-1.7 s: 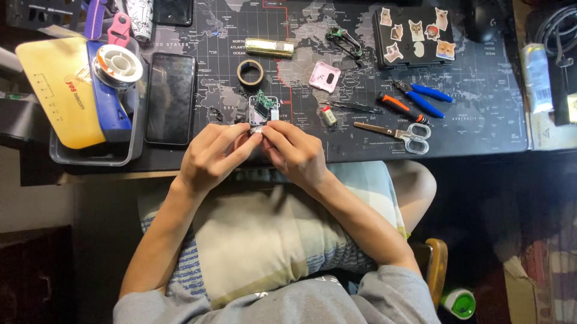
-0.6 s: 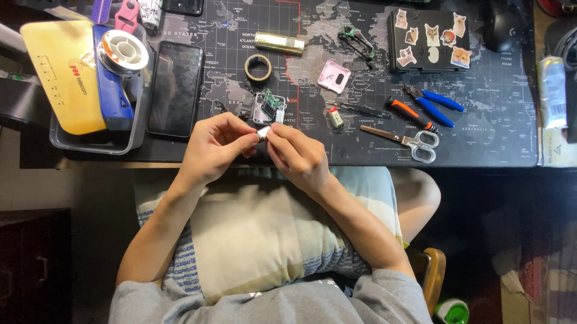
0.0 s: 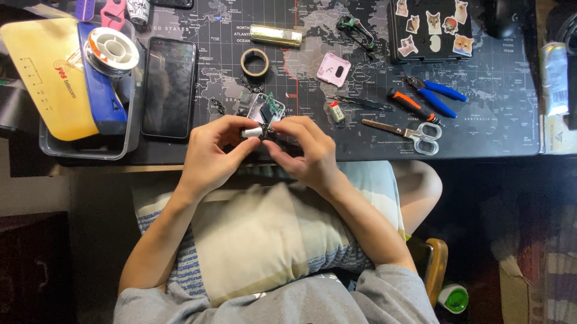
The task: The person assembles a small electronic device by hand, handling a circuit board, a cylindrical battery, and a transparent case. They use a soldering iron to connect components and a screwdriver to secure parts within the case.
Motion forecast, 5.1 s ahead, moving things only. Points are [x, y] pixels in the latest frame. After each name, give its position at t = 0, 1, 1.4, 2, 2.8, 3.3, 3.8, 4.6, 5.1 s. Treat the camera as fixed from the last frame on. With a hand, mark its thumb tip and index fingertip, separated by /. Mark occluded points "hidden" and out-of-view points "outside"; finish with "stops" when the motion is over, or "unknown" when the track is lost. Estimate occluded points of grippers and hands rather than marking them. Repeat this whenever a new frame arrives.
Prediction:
white cylindrical battery: [252, 132] [253, 134] [252, 134] [253, 136] [255, 137] [263, 144] [265, 146] stops
left hand: [257, 139]/[256, 123] [259, 141]/[254, 127] [256, 137]/[256, 127] [254, 139]/[258, 130] [254, 139]/[260, 131] [267, 152]/[266, 136] [263, 147]/[266, 140] stops
right hand: [268, 138]/[273, 126] [275, 133]/[271, 135] [277, 134]/[275, 136] [283, 129]/[281, 131] [283, 136]/[284, 140] [283, 136]/[283, 143] [276, 142]/[279, 136] [284, 131]/[282, 139] [284, 134]/[286, 145]

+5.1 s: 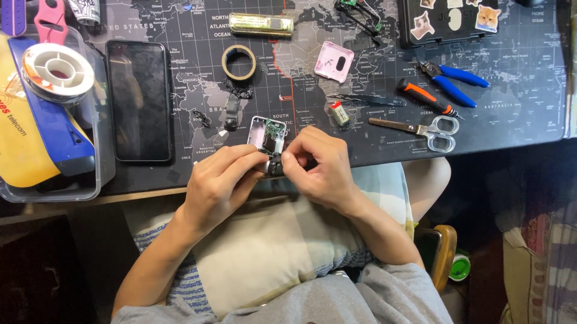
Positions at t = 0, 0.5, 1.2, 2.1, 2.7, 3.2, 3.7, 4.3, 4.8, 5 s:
white cylindrical battery: [266, 166] [259, 165] [261, 165] [256, 165] [257, 167] [259, 174] [253, 174] [249, 171] [252, 180] [250, 182]
crumpled black tape scrap: [276, 166] [277, 164] [279, 162] hidden hidden hidden [310, 148] stops
left hand: [261, 164]/[265, 159] [257, 162]/[262, 160] [263, 166]/[263, 161] [258, 167]/[259, 161] [259, 169]/[261, 162] [264, 173]/[265, 166] [261, 176]/[263, 169] [250, 174]/[252, 169] [247, 172]/[243, 162] [250, 149]/[245, 140]
right hand: [283, 150]/[286, 162] [280, 160]/[273, 160] [276, 164]/[280, 170] [311, 140]/[321, 153] [290, 167]/[282, 167] [282, 170]/[268, 180] [344, 139]/[329, 147] [314, 156]/[311, 155] [324, 163]/[320, 164] [332, 158]/[326, 159]

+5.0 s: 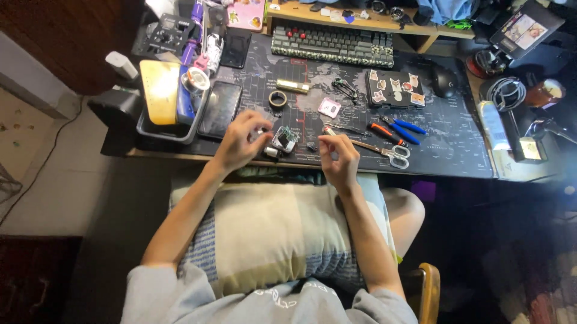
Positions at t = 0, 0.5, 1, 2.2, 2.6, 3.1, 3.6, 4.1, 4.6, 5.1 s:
black tape roll: [278, 99] [278, 101] [290, 99] [312, 137] [315, 140] [314, 142] [311, 142] [315, 148] [313, 148] [320, 142]
left hand: [275, 133]/[274, 128] [282, 113]/[275, 105] [289, 102]/[286, 102] [308, 148]/[308, 139] [309, 147]/[310, 139] [310, 152]/[310, 142] [308, 149]/[310, 144] [311, 151]/[312, 142] [310, 156]/[312, 142] [316, 153]/[322, 136]
right hand: [322, 140]/[319, 140] [325, 142]/[321, 141] [322, 132]/[322, 125] [300, 149]/[323, 116] [306, 153]/[320, 124] [301, 154]/[333, 127] [310, 157]/[321, 125] [318, 150]/[331, 134] [315, 157]/[318, 148] [310, 154]/[316, 153]

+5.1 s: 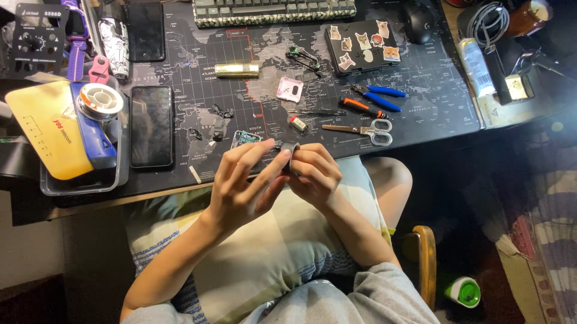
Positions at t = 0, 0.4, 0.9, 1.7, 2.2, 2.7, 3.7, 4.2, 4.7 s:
black tape roll: [288, 156] [287, 163] [288, 183] [289, 193] [289, 191] [290, 191] [290, 177] [288, 176] [289, 168]
left hand: [287, 175]/[289, 154] [282, 179]/[285, 158] [285, 198]/[286, 195] [286, 216]/[283, 212] [287, 213]/[287, 206] [284, 212]/[288, 203] [274, 195]/[280, 185] [279, 183]/[276, 178] [286, 179]/[290, 170]
right hand: [279, 173]/[286, 166] [280, 171]/[289, 171] [309, 180]/[293, 188] [306, 183]/[289, 193] [304, 181]/[290, 192] [306, 182]/[291, 192] [301, 161]/[290, 176] [301, 161]/[290, 175] [300, 153]/[290, 168]

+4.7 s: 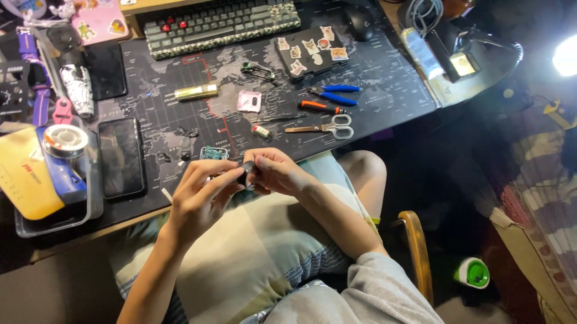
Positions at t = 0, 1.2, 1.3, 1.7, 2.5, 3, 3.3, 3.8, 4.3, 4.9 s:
black tape roll: [246, 171] [241, 133] [238, 128] [206, 100] [235, 117] [241, 132] [221, 125] [191, 115] [165, 106] [165, 106]
scissors with clear handles: [325, 128] [325, 128] [325, 128] [325, 126] [297, 125] [295, 128] [315, 119] [317, 125] stops
strip of black tape: hidden [252, 151] [247, 150] [219, 124] [238, 135] [241, 141] [239, 138] [235, 133] [231, 126] [241, 164]
left hand: [241, 180]/[241, 171] [246, 137]/[246, 132] [238, 129]/[237, 127] [211, 108]/[205, 97] [241, 148]/[234, 115] [243, 155]/[241, 125] [168, 99]/[184, 82] [183, 114]/[185, 84] [221, 149]/[231, 127] [205, 186]/[193, 172]
right hand: [257, 156]/[253, 172] [255, 130]/[243, 140] [274, 126]/[260, 122] [338, 126]/[335, 117] [314, 136]/[312, 116] [310, 133]/[307, 121] [330, 128]/[329, 114] [337, 126]/[331, 123] [233, 136]/[230, 116] [239, 161]/[236, 157]

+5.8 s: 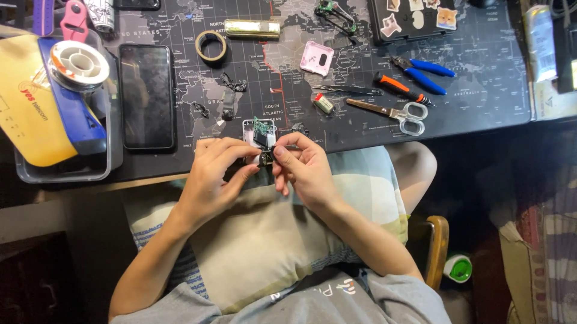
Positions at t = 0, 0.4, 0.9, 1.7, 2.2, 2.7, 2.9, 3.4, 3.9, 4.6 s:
white cylindrical battery: [255, 159] [256, 157] [257, 160] [255, 161] [249, 160] [242, 155] [238, 155] [236, 152] [238, 152] [240, 154]
strip of black tape: [281, 149] [266, 157] [264, 159] [262, 160] [254, 160] [249, 162] [242, 163] stops
left hand: [259, 164]/[260, 153] [255, 161]/[258, 150] [254, 160]/[257, 149] [251, 159]/[255, 150] [243, 154]/[251, 147] [252, 166]/[239, 158] [244, 166]/[233, 166] [237, 159]/[237, 159] [233, 160]/[232, 162] [235, 164]/[232, 158]
right hand: [278, 148]/[275, 146] [276, 150]/[273, 149] [274, 153]/[272, 153] [274, 158]/[272, 156] [264, 159]/[264, 156] [256, 161]/[258, 158] [248, 165]/[251, 161] [249, 162]/[252, 157] stops

